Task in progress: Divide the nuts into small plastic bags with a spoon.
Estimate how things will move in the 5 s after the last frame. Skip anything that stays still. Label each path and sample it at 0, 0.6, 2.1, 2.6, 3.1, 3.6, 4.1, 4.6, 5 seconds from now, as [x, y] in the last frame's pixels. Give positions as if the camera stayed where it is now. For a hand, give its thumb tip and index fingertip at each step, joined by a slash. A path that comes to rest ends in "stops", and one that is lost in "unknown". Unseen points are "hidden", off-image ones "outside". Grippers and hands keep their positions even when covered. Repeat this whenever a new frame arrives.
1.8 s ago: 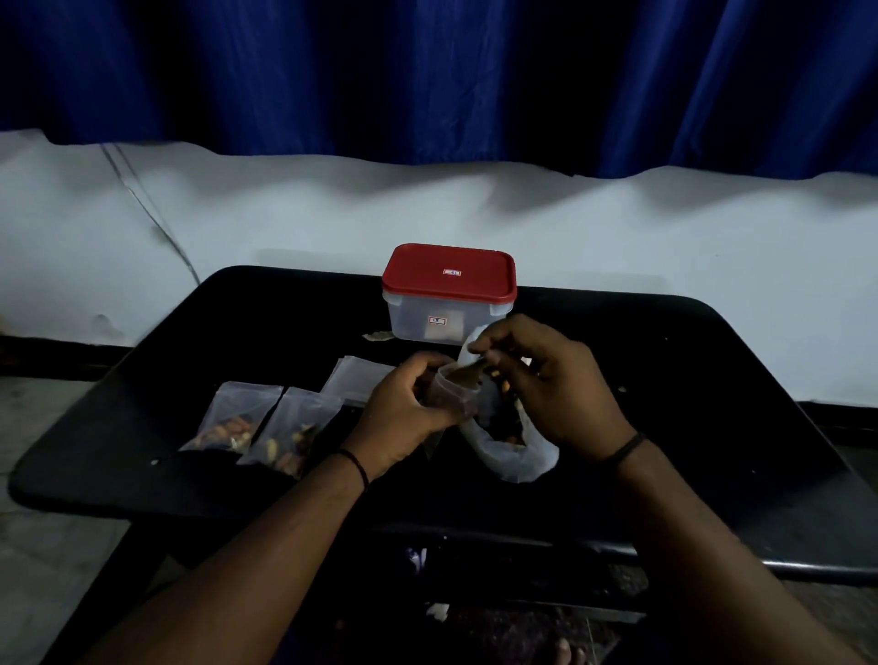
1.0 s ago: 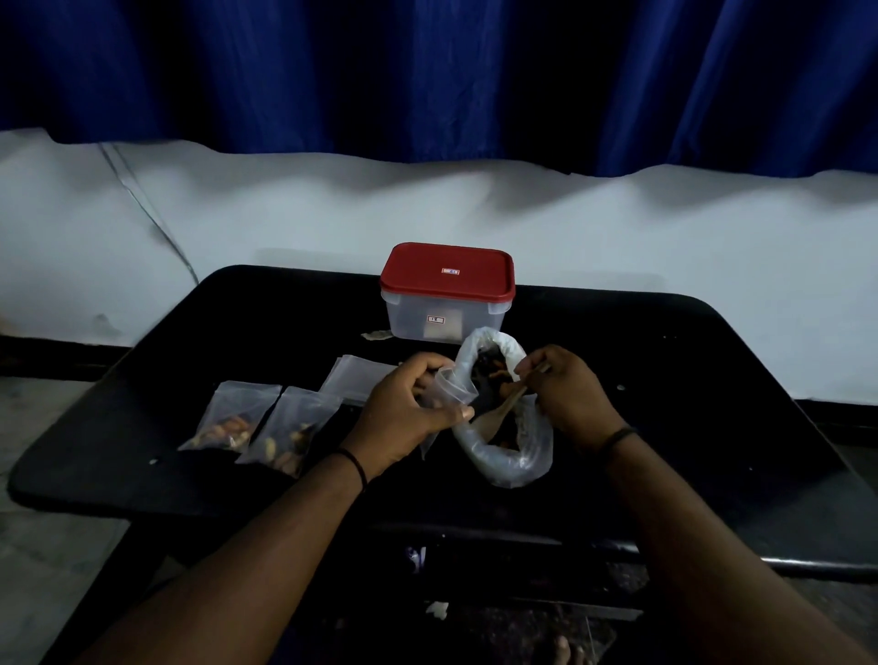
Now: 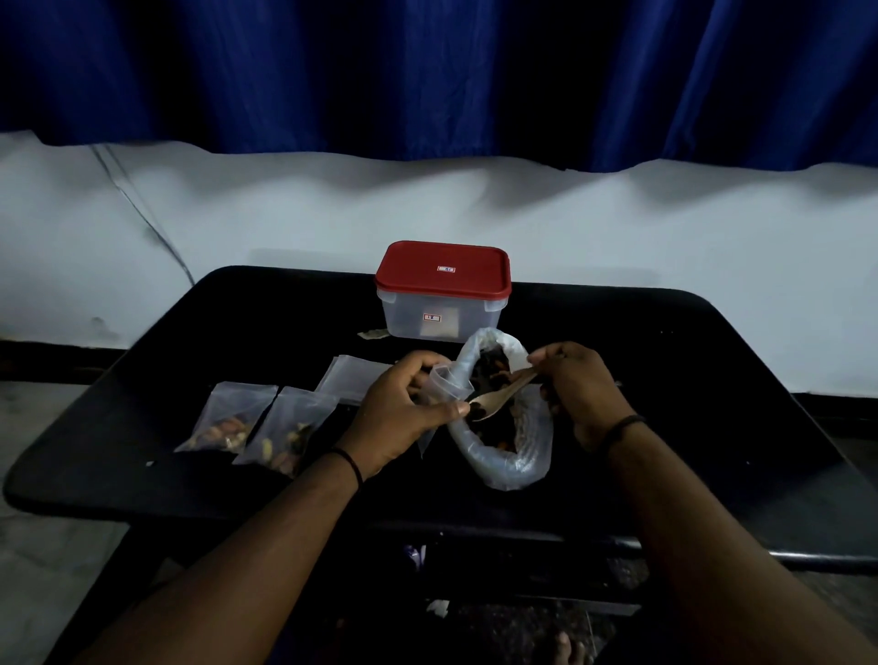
wooden spoon: [509, 391] [481, 356] [502, 407] [521, 400] [510, 358] [503, 325] [498, 380] [506, 409] [517, 387]
left hand: [468, 407]/[456, 368] [467, 406]/[454, 365] [467, 417]/[457, 372] [467, 417]/[457, 371] [470, 411]/[457, 367] [458, 390]/[451, 357] [453, 387]/[452, 360] [462, 403]/[460, 371] [466, 401]/[458, 365]
right hand: [544, 360]/[533, 358] [496, 332]/[486, 333] [500, 363]/[489, 361] [544, 353]/[529, 352] [537, 326]/[532, 325] [541, 304]/[533, 300] [512, 346]/[512, 352] [511, 355]/[509, 371] [547, 347]/[535, 350]

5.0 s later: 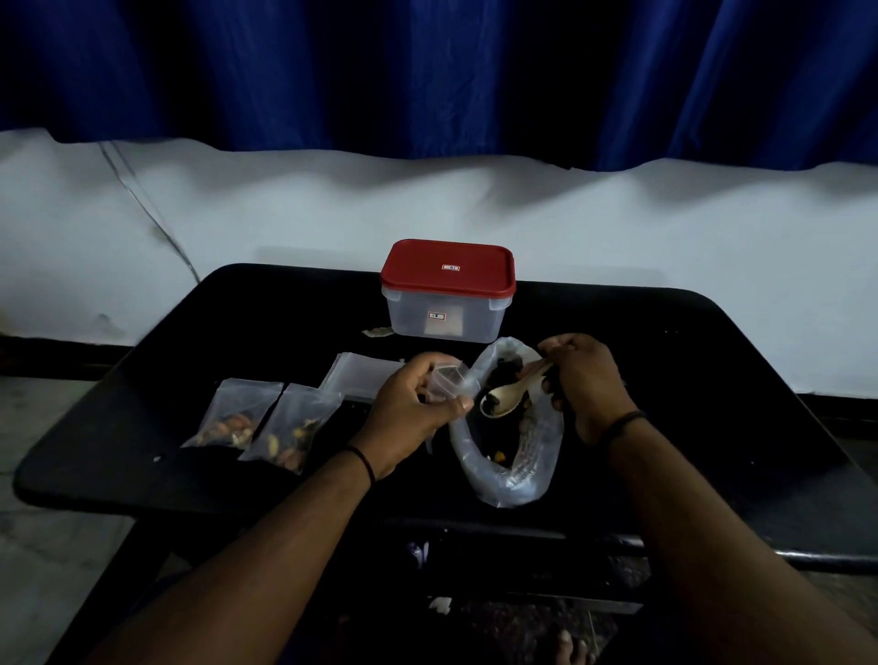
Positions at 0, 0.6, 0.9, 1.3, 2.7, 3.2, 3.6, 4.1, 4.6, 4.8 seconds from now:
wooden spoon: [521, 385] [474, 355] [528, 351] [516, 365] [504, 354] [515, 351] [530, 388] [533, 363] [526, 377] [516, 391]
small clear zip bag: [446, 388] [446, 386] [441, 389] [451, 394] [441, 386] [439, 385] [433, 373] [435, 374] [453, 391] [452, 392]
large white plastic bag of nuts: [506, 424] [506, 424] [506, 424] [506, 424] [506, 424] [506, 424] [506, 424] [509, 393] [508, 400] [508, 400]
left hand: [471, 399]/[463, 363] [466, 401]/[460, 362] [463, 398]/[457, 366] [466, 412]/[459, 375] [472, 404]/[457, 368] [465, 395]/[455, 367] [460, 380]/[448, 357] [465, 380]/[451, 358] [479, 403]/[463, 372] [478, 405]/[463, 374]
right hand: [552, 346]/[540, 349] [490, 334]/[479, 336] [554, 320]/[550, 323] [533, 343]/[531, 348] [543, 323]/[535, 327] [552, 320]/[545, 321] [552, 354]/[560, 373] [557, 341]/[566, 353] [548, 342]/[546, 329] [537, 356]/[532, 347]

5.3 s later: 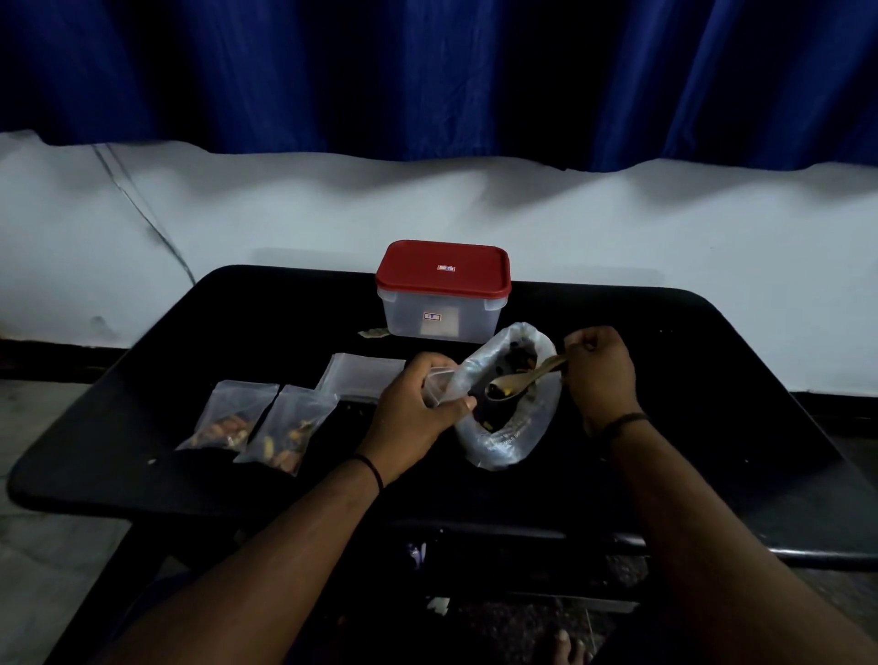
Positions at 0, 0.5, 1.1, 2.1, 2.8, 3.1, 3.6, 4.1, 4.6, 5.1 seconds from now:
wooden spoon: [532, 374] [481, 360] [525, 385] [506, 392] stops
small clear zip bag: [442, 388] [443, 390] [432, 366] [446, 380] [445, 391] [445, 394] [361, 430] [299, 443] [312, 437] [334, 429]
small clear zip bag: [362, 377] [362, 377] [362, 377] [362, 377] [362, 377] [362, 377] [362, 377] [362, 377] [362, 377] [335, 335]
left hand: [474, 399]/[459, 371] [474, 400]/[458, 371] [451, 368]/[448, 352] [440, 350]/[438, 360] [430, 342]/[434, 366] [435, 345]/[440, 365] [356, 375]/[347, 408] [291, 393]/[292, 412] [315, 396]/[308, 381] [322, 389]/[317, 384]
right hand: [570, 340]/[561, 342] [495, 329]/[495, 324] [550, 359]/[551, 367] [467, 355]/[475, 358] [463, 353]/[468, 368] [466, 353]/[473, 365] [393, 381]/[398, 397] [375, 384]/[374, 392] [393, 365]/[394, 377] [411, 346]/[405, 350]

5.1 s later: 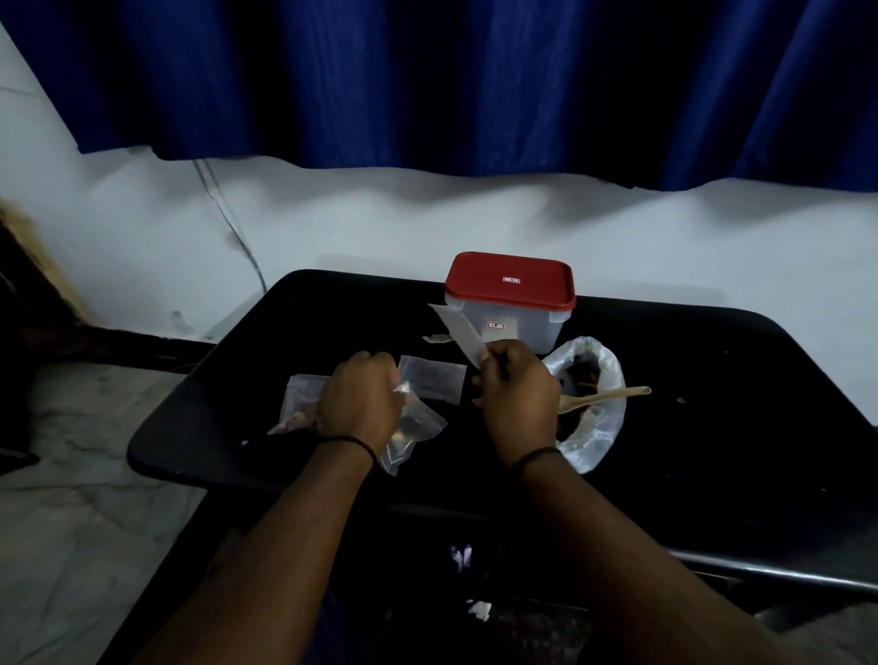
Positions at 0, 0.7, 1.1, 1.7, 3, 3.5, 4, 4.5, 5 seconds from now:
wooden spoon: [597, 398] [597, 398] [597, 398] [597, 398] [597, 398] [597, 398] [591, 390] [593, 375] [594, 377]
small clear zip bag: [464, 336] [491, 365] [493, 360] [481, 363] [520, 376] [508, 392] [539, 434] [549, 426] [547, 431]
left hand: [396, 388]/[392, 382] [458, 349]/[467, 346] [493, 371]/[486, 374] [479, 374]/[495, 372] [512, 392]/[505, 367] [522, 409]/[510, 358] [559, 470]/[553, 414] [528, 430]/[554, 392] [526, 436]/[556, 396]
right hand: [486, 352]/[479, 355] [529, 364]/[519, 370] [497, 353]/[494, 362] [491, 361]/[480, 368] [537, 371]/[536, 376] [534, 362]/[536, 388] [601, 380]/[607, 386] [592, 347]/[589, 353] [595, 348]/[595, 351]

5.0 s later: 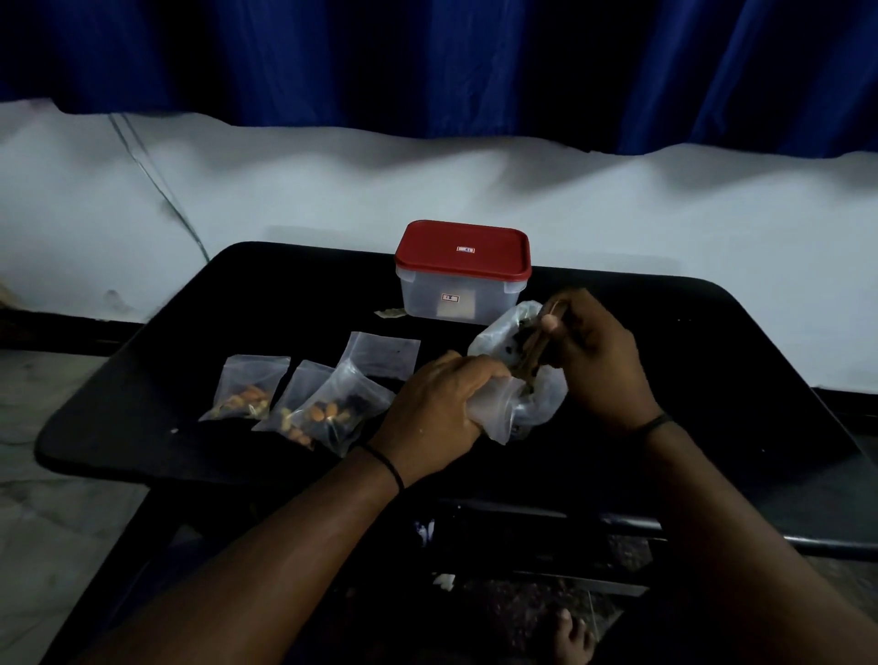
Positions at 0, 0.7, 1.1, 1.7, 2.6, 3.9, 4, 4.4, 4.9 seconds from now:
wooden spoon: [536, 347] [541, 348] [546, 353] [553, 329] [551, 329] [516, 315] [491, 323] [537, 309] [528, 356]
small clear zip bag: [495, 406] [496, 404] [483, 386] [456, 361] [460, 368] [461, 370] [460, 368] [462, 365] [467, 375]
left hand: [476, 412]/[505, 369] [500, 422]/[509, 369] [509, 408]/[491, 366] [482, 377]/[469, 349] [488, 382]/[465, 354] [492, 382]/[470, 352] [491, 382]/[470, 347] [487, 378]/[468, 348] [491, 387]/[474, 358]
right hand: [545, 318]/[545, 321] [560, 319]/[560, 318] [575, 327]/[572, 338] [598, 313]/[593, 316] [593, 307]/[587, 309] [554, 286]/[547, 290] [510, 302]/[503, 304] [582, 287]/[573, 290] [552, 330]/[547, 341]

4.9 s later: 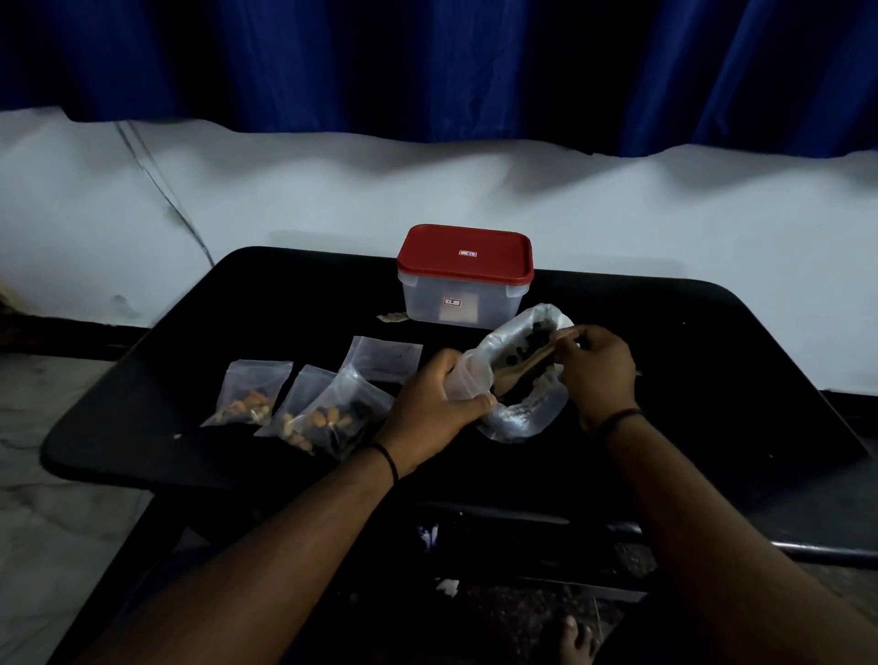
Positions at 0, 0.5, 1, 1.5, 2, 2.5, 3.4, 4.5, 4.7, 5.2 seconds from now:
wooden spoon: [530, 362] [553, 352] [488, 335] [552, 340] [531, 370] [557, 335] [559, 325] [554, 331] [494, 344] [555, 328]
left hand: [493, 392]/[476, 363] [493, 386]/[473, 362] [490, 388]/[475, 347] [501, 392]/[478, 358] [516, 424]/[486, 375] [503, 400]/[476, 367] [511, 407]/[480, 369] [505, 405]/[480, 361] [502, 397]/[479, 357] [509, 412]/[479, 372]
right hand: [555, 335]/[550, 345] [593, 333]/[585, 330] [500, 315]/[492, 316] [581, 314]/[577, 318] [552, 336]/[543, 345] [601, 313]/[592, 310] [596, 300]/[587, 299] [597, 312]/[586, 310] [517, 316]/[509, 320] [595, 301]/[588, 301]

